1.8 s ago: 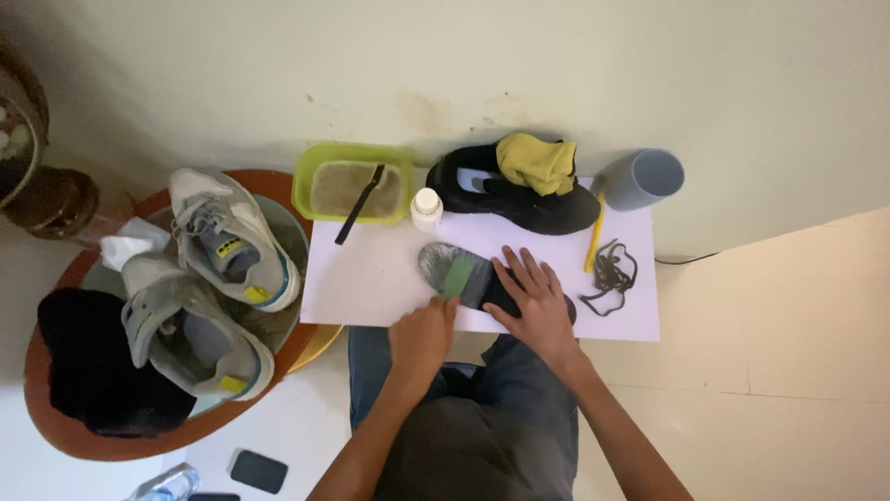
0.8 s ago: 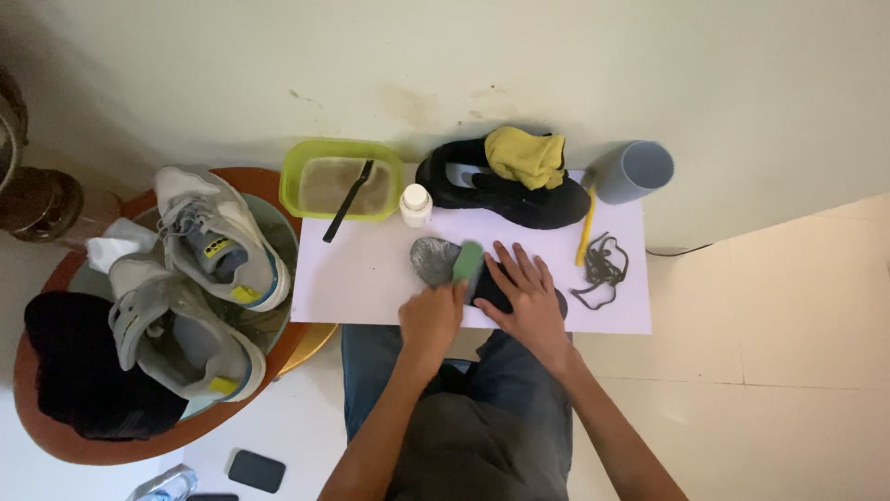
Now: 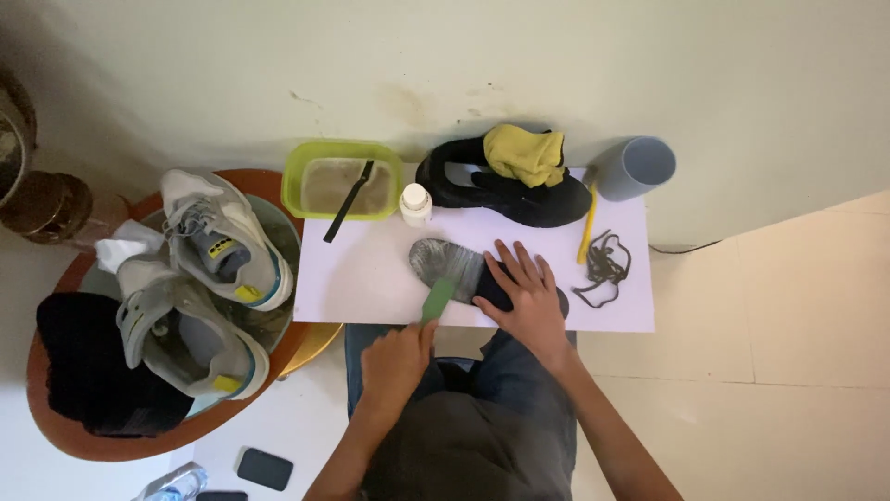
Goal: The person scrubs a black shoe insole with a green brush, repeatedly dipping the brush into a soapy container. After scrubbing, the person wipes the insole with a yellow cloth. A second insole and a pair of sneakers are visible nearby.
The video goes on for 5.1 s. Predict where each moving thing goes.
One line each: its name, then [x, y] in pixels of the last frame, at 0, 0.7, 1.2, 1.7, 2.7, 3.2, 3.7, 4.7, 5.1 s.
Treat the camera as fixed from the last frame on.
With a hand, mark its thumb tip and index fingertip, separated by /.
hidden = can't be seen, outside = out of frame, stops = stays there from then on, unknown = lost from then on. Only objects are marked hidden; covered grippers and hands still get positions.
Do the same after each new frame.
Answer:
green scrub brush: [435, 305] [430, 284] [418, 282] [410, 272] [286, 196] [332, 180] [340, 180] [296, 188] [295, 176]
left hand: [434, 326]/[418, 344] [428, 300]/[412, 318] [418, 296]/[403, 321] [411, 287]/[394, 312] [281, 223]/[276, 248] [315, 195]/[313, 197] [327, 189]/[323, 187] [269, 207]/[272, 189] [269, 201]/[273, 191]
right hand: [474, 297]/[483, 254] [474, 299]/[484, 256] [474, 298]/[483, 257] [475, 298]/[485, 256] [514, 316]/[515, 260] [508, 308]/[495, 254] [503, 307]/[494, 255] [517, 298]/[505, 241] [531, 276]/[514, 239]

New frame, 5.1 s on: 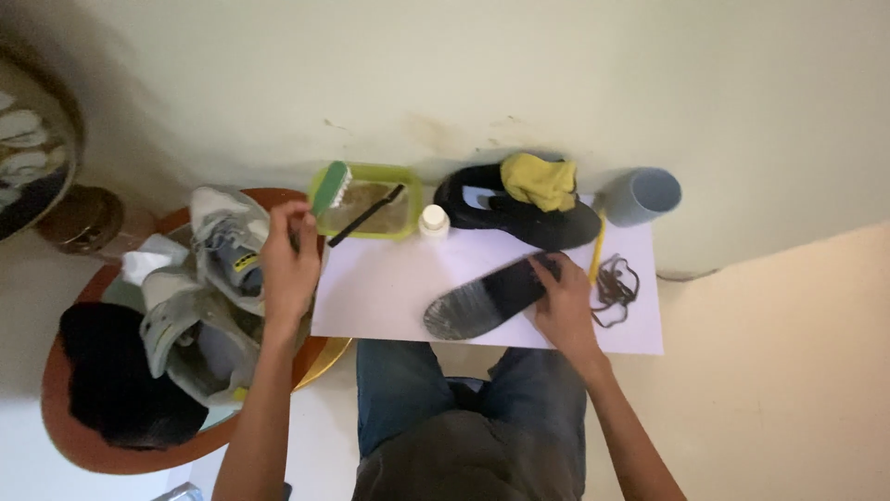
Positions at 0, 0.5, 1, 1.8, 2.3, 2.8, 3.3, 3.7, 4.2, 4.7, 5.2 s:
green scrub brush: [327, 193] [459, 293] [474, 289] [484, 276] [459, 293] [440, 307] [474, 300] [505, 274] [488, 285] [507, 288] [498, 290]
black shoe insole: [492, 298] [483, 299] [487, 295] [477, 297] stops
left hand: [302, 217]/[305, 207] [444, 309]/[451, 290] [455, 302]/[461, 295] [461, 303]/[474, 280] [428, 339]/[450, 295] [418, 335]/[431, 310] [445, 337]/[461, 300] [482, 304]/[497, 271] [466, 315]/[478, 291] [487, 305]/[499, 287] [474, 317]/[490, 287]
right hand: [543, 295]/[527, 259] [499, 300]/[503, 265] [495, 302]/[517, 258] [498, 305]/[541, 245] [498, 304]/[536, 244] [500, 304]/[543, 244] [495, 303]/[530, 240] [491, 307]/[540, 242] [493, 305]/[546, 239] [508, 302]/[557, 236] [510, 299]/[559, 230]

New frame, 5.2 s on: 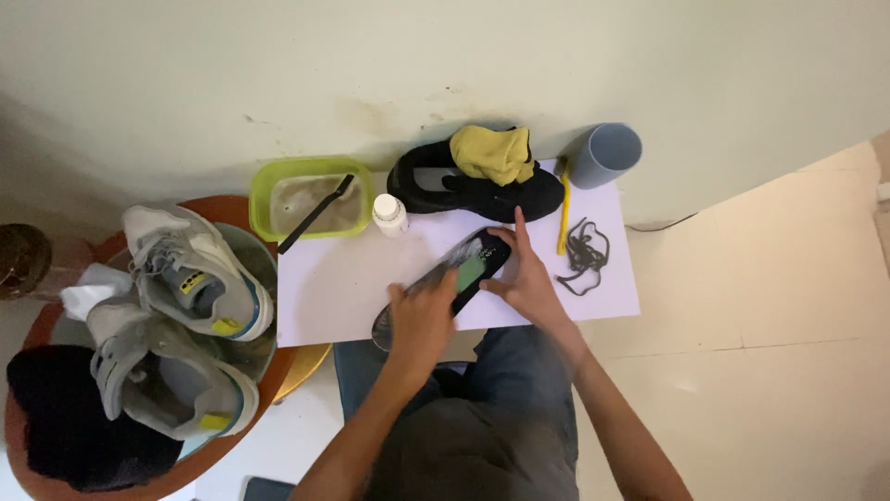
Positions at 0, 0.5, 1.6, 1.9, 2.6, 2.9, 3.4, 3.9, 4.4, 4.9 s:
green scrub brush: [464, 277] [454, 285] [386, 320] [387, 316] [448, 315] [376, 313] [401, 316] [389, 313] [435, 298] [458, 306]
black shoe insole: [442, 287] [443, 286] [441, 293] [436, 302] [411, 286] stops
left hand: [444, 309]/[456, 276] [432, 309]/[443, 283] [375, 344]/[379, 319] [378, 340]/[381, 313] [446, 335]/[440, 335] [377, 333]/[369, 326] [397, 337]/[392, 336] [382, 336]/[378, 324] [414, 312]/[426, 302] [432, 322]/[443, 312]
right hand: [479, 285]/[519, 207] [480, 287]/[518, 208] [484, 288]/[491, 233] [484, 316]/[485, 264] [462, 319]/[467, 276] [459, 319]/[470, 272] [460, 320]/[470, 273] [461, 323]/[468, 271] [464, 317]/[464, 270] [470, 321]/[468, 272]

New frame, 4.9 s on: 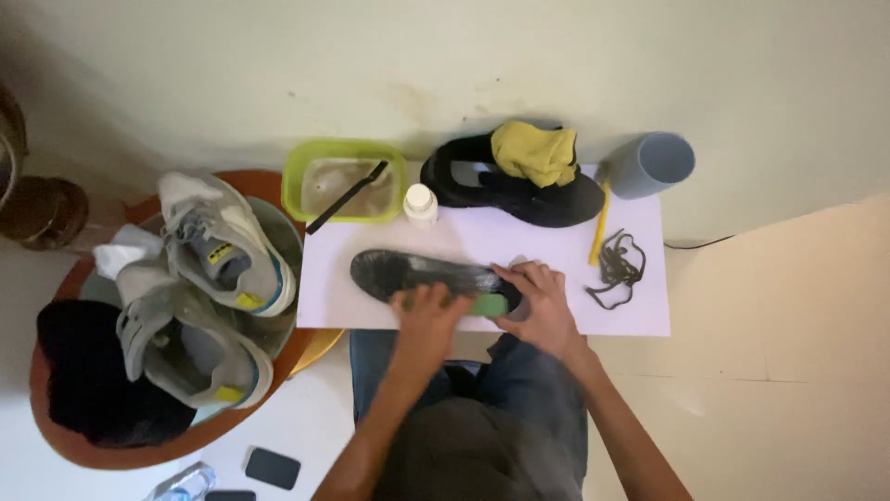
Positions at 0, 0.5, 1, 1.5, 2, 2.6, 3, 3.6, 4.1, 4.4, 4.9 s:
green scrub brush: [480, 305] [486, 305] [319, 206] [332, 178] [292, 169] [292, 171] [460, 291] [462, 296] [437, 297] [416, 297] [484, 298]
left hand: [452, 318]/[465, 308] [457, 322]/[471, 310] [295, 226]/[304, 203] [312, 204]/[328, 169] [259, 186]/[259, 159] [261, 184]/[267, 168] [439, 291]/[442, 286] [444, 291]/[444, 295] [418, 296]/[417, 302] [395, 301]/[398, 305] [466, 298]/[465, 300]

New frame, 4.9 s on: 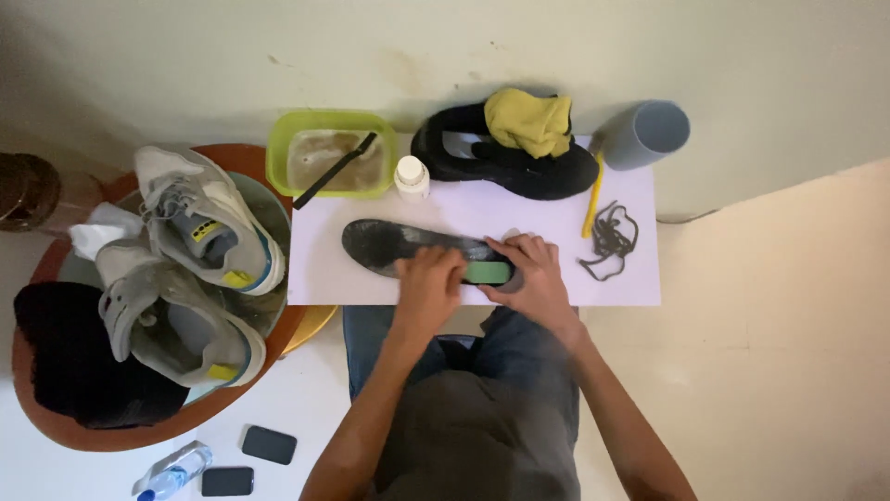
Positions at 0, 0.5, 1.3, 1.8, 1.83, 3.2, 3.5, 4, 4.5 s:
green scrub brush: [478, 273] [477, 276] [487, 272] [482, 260] [474, 254] [375, 248] [361, 251] [354, 249] [408, 256]
left hand: [461, 273]/[459, 275] [460, 272]/[461, 277] [468, 268]/[467, 272] [465, 261]/[464, 264] [456, 256]/[456, 260] [358, 267]/[357, 270] [347, 268]/[350, 271] [342, 269]/[345, 271] [398, 278]/[401, 286]

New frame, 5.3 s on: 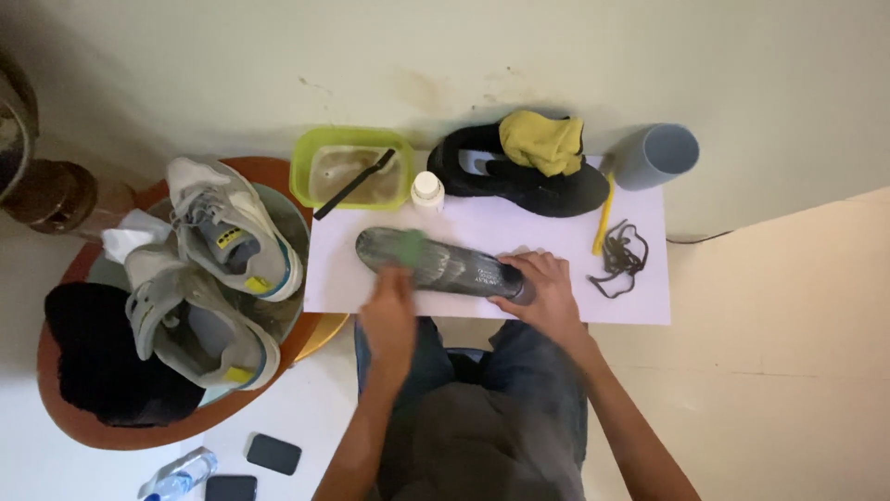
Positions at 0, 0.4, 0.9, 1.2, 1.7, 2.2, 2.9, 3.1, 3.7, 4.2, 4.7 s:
green scrub brush: [407, 256] [394, 259] [377, 260] [479, 284] [416, 269] [419, 267] [497, 288] [436, 268] [441, 270] [483, 290] [495, 289]
left hand: [407, 276]/[404, 286] [394, 282]/[394, 291] [378, 280]/[372, 287] [474, 302]/[467, 310] [410, 292]/[411, 297] [414, 293]/[412, 291] [493, 303]/[487, 307] [426, 286]/[425, 290] [429, 284]/[430, 289] [474, 308]/[472, 309] [486, 306]/[484, 312]

